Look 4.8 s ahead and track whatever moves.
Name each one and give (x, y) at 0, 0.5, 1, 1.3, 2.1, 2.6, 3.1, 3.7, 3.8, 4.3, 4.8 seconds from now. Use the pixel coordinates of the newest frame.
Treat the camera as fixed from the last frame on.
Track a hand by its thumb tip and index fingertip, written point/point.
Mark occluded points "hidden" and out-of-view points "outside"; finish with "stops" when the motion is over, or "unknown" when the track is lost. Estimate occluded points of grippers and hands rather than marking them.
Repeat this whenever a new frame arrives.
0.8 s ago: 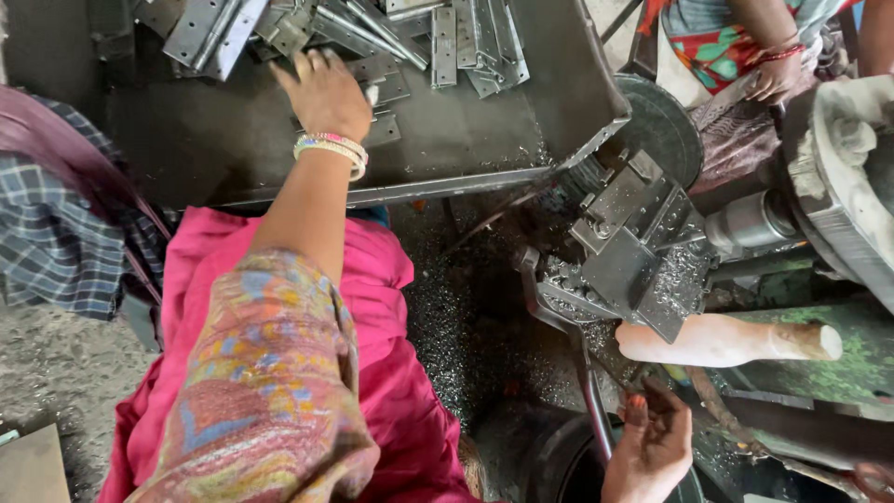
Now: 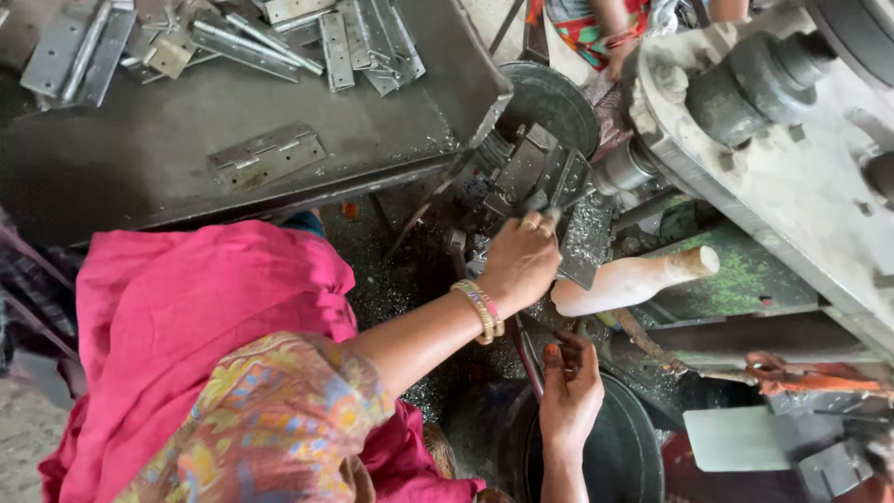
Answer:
steel butt hinge: (542, 221) (540, 207) (543, 191) (544, 191) (551, 172) (576, 257) (525, 225) (539, 201) (544, 195) (545, 192) (551, 167)
bent metal lever handle: (524, 349) (505, 344) (508, 341) (514, 341) (497, 345) (525, 350) (525, 350) (521, 338) (500, 345) stops
left hand: (534, 254)/(530, 246) (517, 255)/(517, 231) (527, 238)/(516, 223) (534, 242)/(523, 227) (543, 216)/(536, 201) (559, 254)/(578, 242) (518, 267)/(519, 248) (524, 246)/(523, 219) (530, 238)/(526, 213) (548, 228)/(542, 213) (539, 208)/(539, 185)
right hand: (553, 350)/(563, 336) (505, 369)/(513, 364) (499, 359)/(510, 355) (506, 373)/(514, 379) (477, 383)/(492, 376) (555, 338)/(585, 322) (551, 348)/(569, 331) (513, 371)/(518, 366) (491, 371)/(500, 362) (479, 373)/(497, 369) (476, 373)/(497, 370)

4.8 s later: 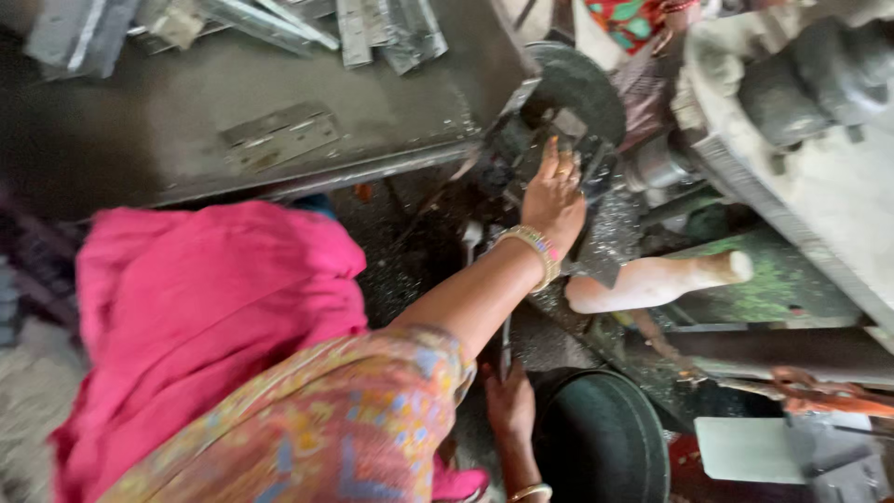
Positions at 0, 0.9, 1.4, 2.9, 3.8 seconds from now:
steel butt hinge: (279, 137) (316, 142) (445, 108) (565, 184) (568, 192)
bent metal lever handle: (506, 335) (541, 339) (541, 339) (529, 332) (529, 345)
left hand: (560, 200)/(561, 175) (315, 142)/(290, 81) (450, 141)/(461, 126) (554, 231)/(546, 215) (564, 234)/(561, 200)
right hand: (485, 365)/(506, 362) (590, 338)/(613, 325) (573, 340)/(597, 325) (517, 373)/(527, 370) (551, 354)/(588, 332)

